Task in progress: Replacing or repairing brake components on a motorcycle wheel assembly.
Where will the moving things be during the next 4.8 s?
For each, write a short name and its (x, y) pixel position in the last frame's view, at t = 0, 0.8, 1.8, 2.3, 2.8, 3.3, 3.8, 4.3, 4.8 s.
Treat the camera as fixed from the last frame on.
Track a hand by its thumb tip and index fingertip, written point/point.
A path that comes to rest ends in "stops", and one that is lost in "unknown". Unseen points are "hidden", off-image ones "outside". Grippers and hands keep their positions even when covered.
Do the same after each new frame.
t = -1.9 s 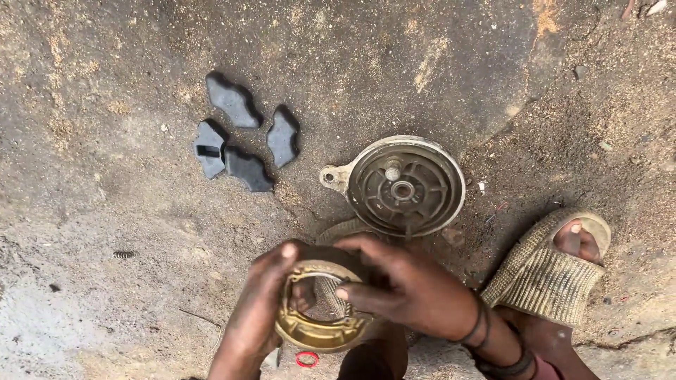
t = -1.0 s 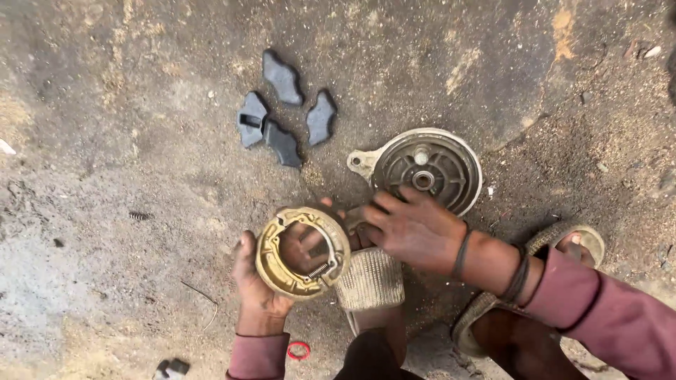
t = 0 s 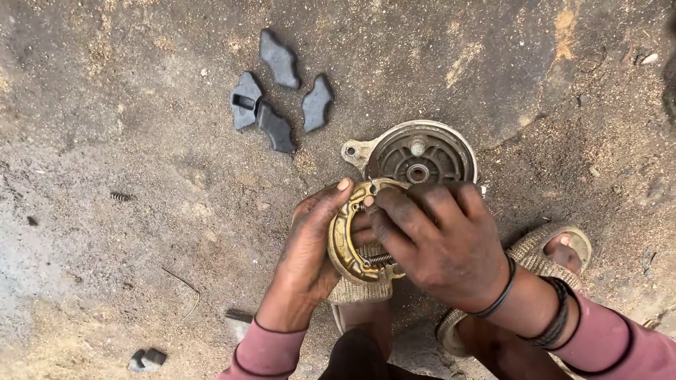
brass-coloured brake shoe pair with springs: (373, 233) (385, 224) (386, 228) (379, 227) (383, 230) stops
left hand: (345, 186)/(365, 192) (368, 200)/(367, 173) (372, 204)/(379, 170) (367, 203)/(371, 169) (374, 211)/(376, 175) (376, 210)/(376, 174) (371, 213)/(371, 177) (372, 211)/(373, 184) (376, 215)/(366, 183)
right hand: (389, 237)/(377, 211) (408, 213)/(406, 167) (428, 180)/(396, 167) (417, 194)/(390, 178) (404, 199)/(382, 183) (403, 203)/(389, 177) (394, 214)/(388, 169) (393, 219)/(386, 176) (392, 219)/(386, 169)

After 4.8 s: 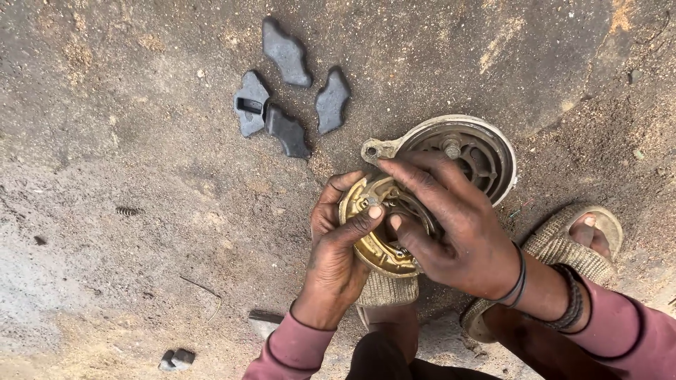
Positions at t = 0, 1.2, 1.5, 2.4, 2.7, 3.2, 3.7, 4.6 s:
brass-coloured brake shoe pair with springs: (388, 225) (390, 225) (385, 243) (392, 239) (393, 243) (386, 235) (383, 229) (410, 273)
left hand: (375, 210)/(362, 173) (377, 210)/(348, 175) (371, 232)/(374, 205) (376, 235)/(362, 217) (382, 242)/(366, 219) (374, 231)/(362, 216) (377, 222)/(364, 206) (382, 208)/(392, 245)
right hand: (394, 215)/(385, 161) (399, 205)/(389, 168) (390, 228)/(379, 190) (388, 238)/(378, 191) (396, 229)/(388, 194) (399, 216)/(396, 200) (401, 212)/(399, 197) (417, 222)/(416, 212)

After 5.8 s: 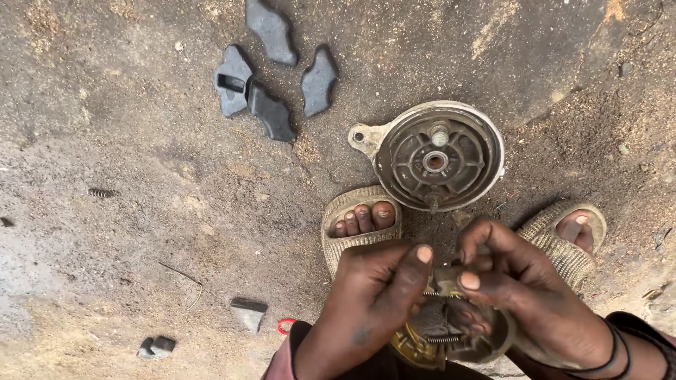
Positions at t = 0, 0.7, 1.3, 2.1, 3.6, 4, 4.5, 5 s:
brass-coloured brake shoe pair with springs: (446, 317) (442, 226) (447, 227) (450, 177) (484, 192) (470, 205) stops
left hand: (428, 256)/(422, 290) (396, 177)/(424, 163) (402, 173)/(429, 170) (432, 151)/(424, 136) (463, 185)/(448, 129) (432, 201)/(450, 169) (431, 206)/(452, 168) (439, 205)/(455, 175)
right hand: (469, 275)/(468, 266) (505, 200)/(447, 172) (491, 171)/(445, 174) (469, 155)/(463, 141) (581, 135)/(505, 137) (571, 145)/(494, 151) (574, 145)/(493, 156) (562, 141)/(486, 153)

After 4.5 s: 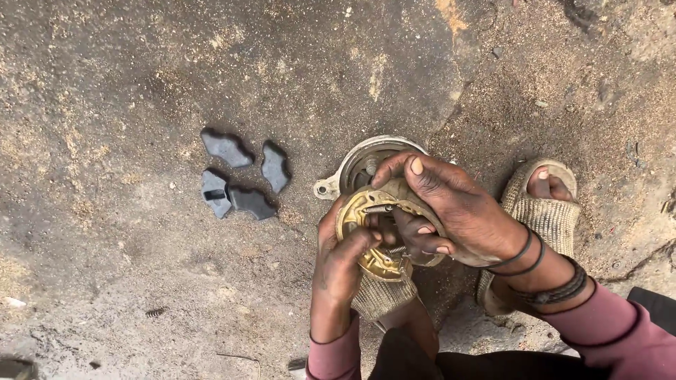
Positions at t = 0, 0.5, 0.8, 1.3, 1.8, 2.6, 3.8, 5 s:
brass-coloured brake shoe pair with springs: (387, 229) (393, 227) (396, 226) (394, 230) (392, 221) (407, 225) (370, 197) (369, 172)
left hand: (368, 235)/(375, 200) (377, 231)/(382, 204) (383, 227)/(382, 199) (389, 232)/(393, 205) (402, 253)/(373, 200) (388, 249)/(381, 201) (364, 190)/(344, 171) (361, 176)/(353, 158)
right hand: (418, 160)/(376, 186) (421, 156)/(382, 183) (423, 161)/(386, 184) (403, 187)/(383, 183) (398, 184)/(387, 178) (431, 157)/(394, 177) (392, 160)/(378, 166) (380, 141)/(378, 143)

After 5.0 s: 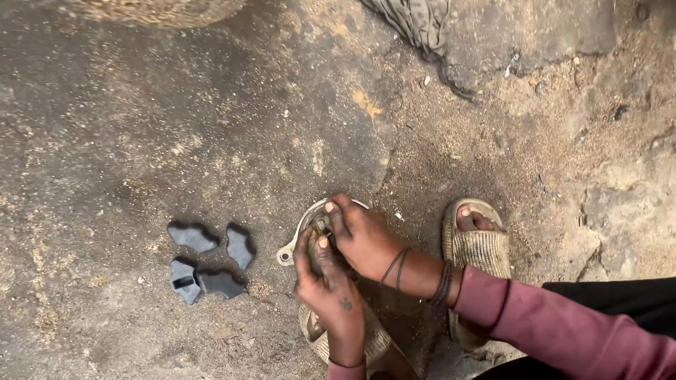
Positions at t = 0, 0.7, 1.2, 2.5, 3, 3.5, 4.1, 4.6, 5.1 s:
brass-coloured brake shoe pair with springs: (327, 239) (333, 247) (335, 249) (336, 260) (341, 265) (347, 269) (346, 265) (346, 262) (354, 267)
left hand: (322, 242)/(313, 229) (309, 243)/(305, 229) (306, 250)/(315, 244) (322, 268)/(321, 261) (328, 266)/(314, 251) (330, 266)/(319, 250) (332, 269)/(316, 247) (335, 265)/(319, 247) (334, 264)/(326, 242)
right hand: (331, 211)/(331, 213) (334, 233)/(312, 216) (332, 221)/(320, 222) (335, 228)/(321, 223) (339, 246)/(320, 238) (347, 237)/(324, 239) (348, 241)/(329, 237) (360, 238)/(338, 230) (370, 236)/(345, 235)

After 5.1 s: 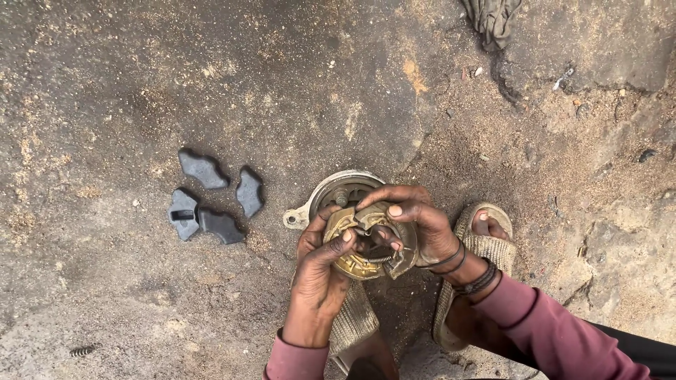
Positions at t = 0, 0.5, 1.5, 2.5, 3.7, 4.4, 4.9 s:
brass-coloured brake shoe pair with springs: (370, 241) (373, 248) (362, 249) (360, 239) (357, 243) (366, 260) (365, 254)
left hand: (350, 233)/(343, 209) (358, 239)/(351, 216) (350, 249)/(344, 219) (342, 226)/(336, 218) (369, 240)/(352, 213) (350, 249)/(358, 225) (336, 226)/(349, 219)
right hand: (394, 211)/(364, 206) (376, 230)/(364, 211) (353, 256)/(347, 216) (365, 232)/(352, 200) (375, 200)/(362, 207) (383, 188)/(362, 212) (359, 244)/(357, 213)

